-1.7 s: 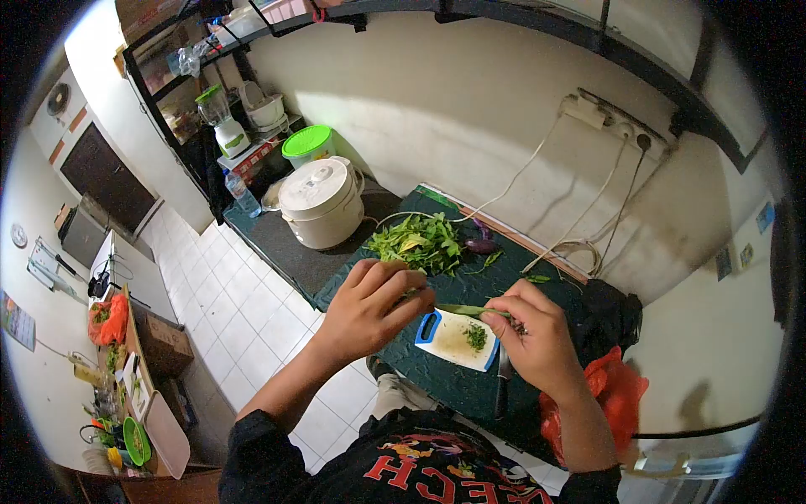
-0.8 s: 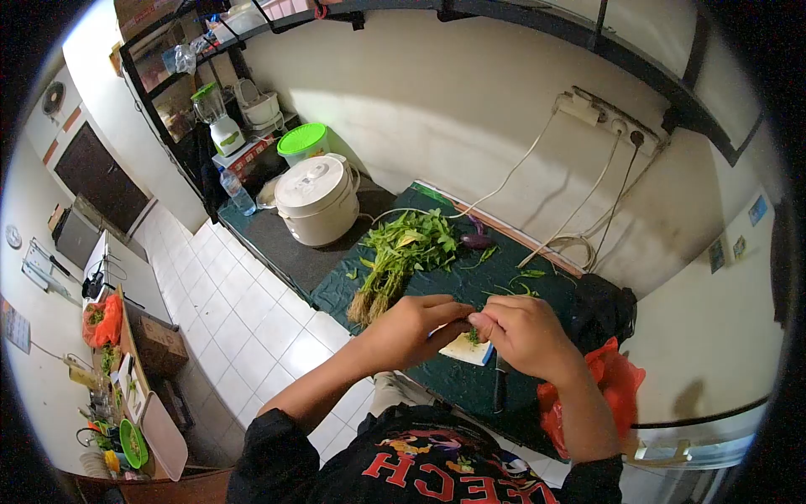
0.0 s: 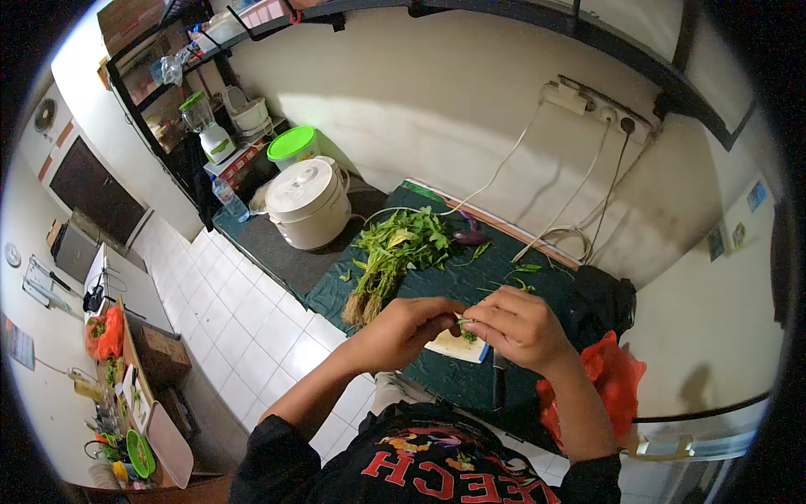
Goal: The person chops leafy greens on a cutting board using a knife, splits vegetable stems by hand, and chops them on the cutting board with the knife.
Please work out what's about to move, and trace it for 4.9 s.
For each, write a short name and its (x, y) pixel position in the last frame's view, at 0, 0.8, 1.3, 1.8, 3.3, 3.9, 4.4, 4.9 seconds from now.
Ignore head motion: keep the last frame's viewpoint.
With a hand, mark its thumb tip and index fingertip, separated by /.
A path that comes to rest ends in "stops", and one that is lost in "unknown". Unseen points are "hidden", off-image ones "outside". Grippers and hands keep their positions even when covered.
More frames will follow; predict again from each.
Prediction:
black-handled kitchen knife: (499, 369) (499, 369) (501, 339) (456, 340) (463, 317) (456, 318) stops
rolled green leaf with stem: (462, 320) (474, 338) (443, 331) stops
left hand: (451, 324)/(462, 316) (471, 341)/(473, 332) (441, 335)/(438, 332) (440, 324)/(437, 321) (441, 336)/(447, 332) (441, 331)/(445, 330) (441, 330)/(444, 328) (434, 339)/(441, 331)
right hand: (475, 331)/(474, 318) (483, 330)/(476, 353) (490, 378)/(504, 371) (457, 379)/(465, 372) (455, 357)/(465, 356) (452, 356)/(464, 352) (452, 352)/(464, 349) (450, 359)/(460, 357)

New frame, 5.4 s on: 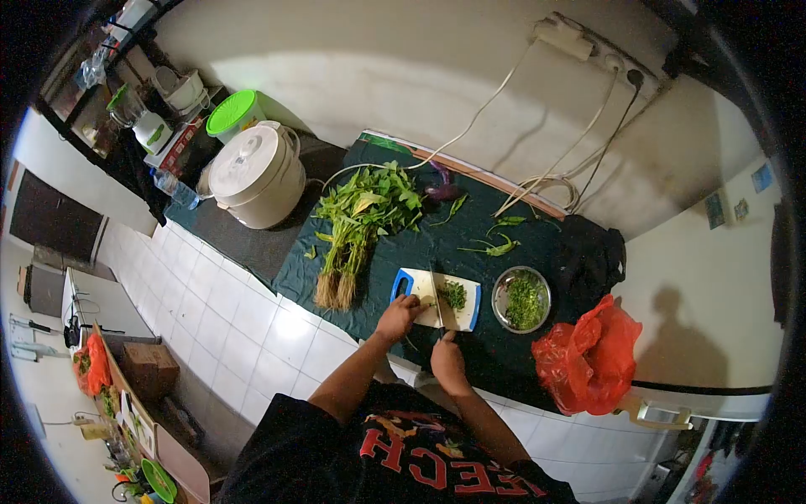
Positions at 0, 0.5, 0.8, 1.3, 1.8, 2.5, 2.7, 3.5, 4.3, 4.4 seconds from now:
black-handled kitchen knife: (440, 301) (436, 292) (436, 299) (435, 291) (432, 291) (431, 290) (430, 298) (425, 298) (422, 297) (422, 291)
right hand: (440, 341)/(448, 336) (437, 331)/(448, 326) (434, 337)/(445, 333) (436, 330)/(448, 323) (438, 328)/(447, 321) (435, 328)/(444, 320) (430, 336)/(440, 334) (429, 335)/(439, 334) (427, 334)/(439, 329) (430, 328)/(440, 315)

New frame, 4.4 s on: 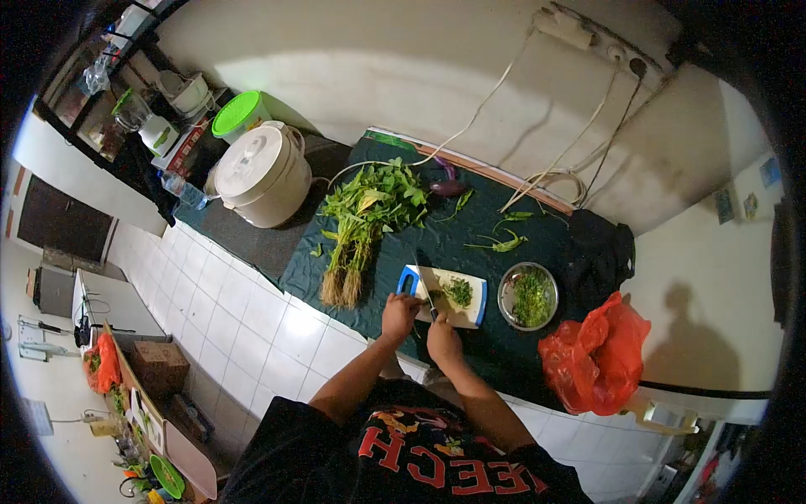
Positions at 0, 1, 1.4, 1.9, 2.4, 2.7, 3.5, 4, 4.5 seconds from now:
black-handled kitchen knife: (427, 289) (424, 295) (424, 301) (452, 300) (448, 293) (445, 297) (443, 292) (443, 296) (440, 302)
rolled green leaf with stem: (423, 300) (420, 305) (418, 304) (444, 299) (441, 300) (440, 301) (439, 301) (435, 306) (434, 305)
left hand: (417, 309)/(420, 304) (414, 312)/(416, 306) (415, 310)/(415, 305) (437, 306)/(440, 300) (437, 306)/(439, 300) (436, 307)/(437, 300) (437, 310)/(436, 304) (428, 316)/(435, 307) (428, 314)/(433, 307)
right hand: (435, 326)/(445, 312) (433, 332)/(442, 325) (433, 334)/(444, 327) (458, 336)/(469, 333) (451, 326)/(459, 325) (448, 330)/(456, 330) (447, 324)/(458, 321) (446, 331)/(456, 332) (447, 334)/(456, 333)

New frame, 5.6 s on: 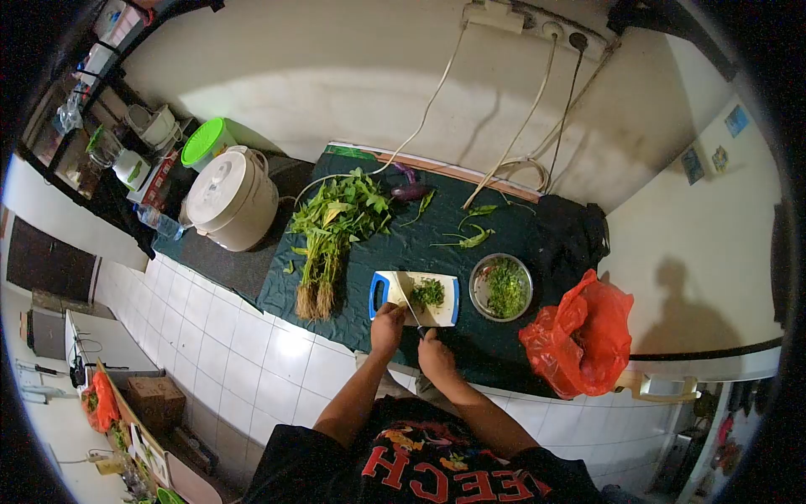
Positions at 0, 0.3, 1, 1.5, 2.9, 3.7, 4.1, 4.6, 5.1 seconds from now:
rolled green leaf with stem: (405, 309) (405, 311) (398, 314) (397, 312) (392, 318) (405, 311) stops
left hand: (403, 315)/(405, 309) (401, 321)/(405, 311) (394, 324)/(398, 313) (390, 327)/(399, 314) (384, 332)/(393, 320) (396, 323)/(406, 313) (395, 326)/(405, 316) (397, 320)/(387, 307) (399, 317)/(347, 287)

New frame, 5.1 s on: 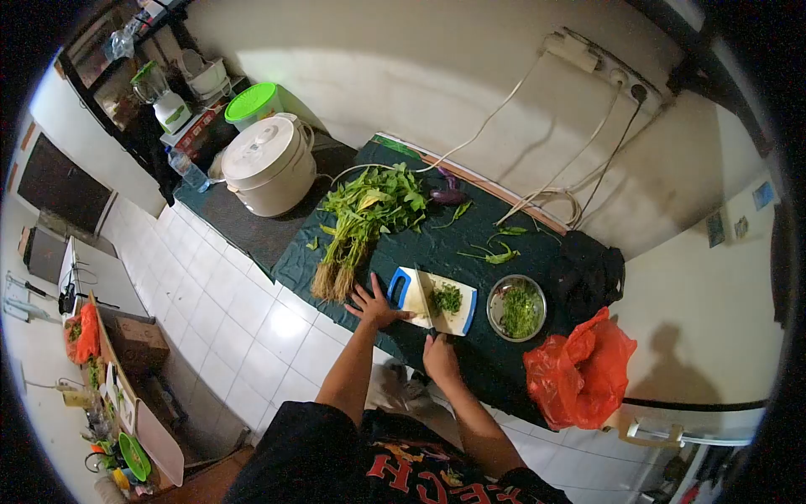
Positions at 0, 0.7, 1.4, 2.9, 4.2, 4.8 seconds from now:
black-handled kitchen knife: (426, 306) (421, 296) (414, 291) (412, 292) (408, 298) (415, 309)
right hand: (429, 335)/(438, 340) (422, 328)/(431, 337) (418, 323)/(427, 332) (414, 322)/(424, 330) (409, 331)/(419, 338) (417, 341)/(427, 348)

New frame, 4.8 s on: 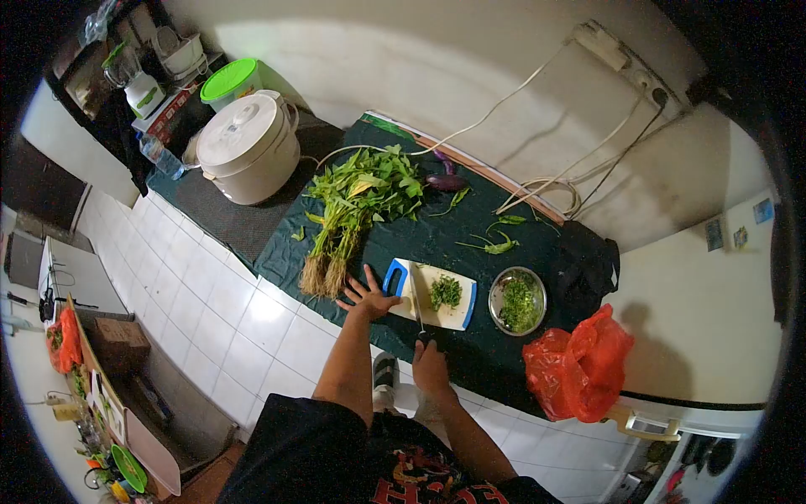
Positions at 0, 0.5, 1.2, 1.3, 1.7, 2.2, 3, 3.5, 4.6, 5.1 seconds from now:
black-handled kitchen knife: (417, 307) (427, 295) (475, 336) (485, 334) (493, 335) (509, 336) (503, 341) (503, 341) hidden hidden
broad green leaf with stem: (499, 247) (499, 247) (499, 247) (499, 247) (503, 248) (488, 247) (437, 284) (434, 291) (437, 288) (431, 296)
left hand: (405, 301)/(363, 266) (398, 295)/(364, 267) (389, 297)/(364, 268) (399, 289)/(381, 272) (488, 248)/(491, 244) (477, 251)/(477, 241) (431, 305)/(434, 293) (423, 298)/(431, 303) (424, 289)/(430, 297) (422, 297)/(428, 301)
right hand: (419, 340)/(428, 346) (427, 328)/(430, 338) (474, 377)/(481, 376) (481, 373)/(488, 371) (484, 372)/(497, 363) (498, 364)/(510, 355) (441, 284)/(439, 284) (452, 294)/(454, 277) (447, 313)/(450, 276) (448, 314)/(442, 296)

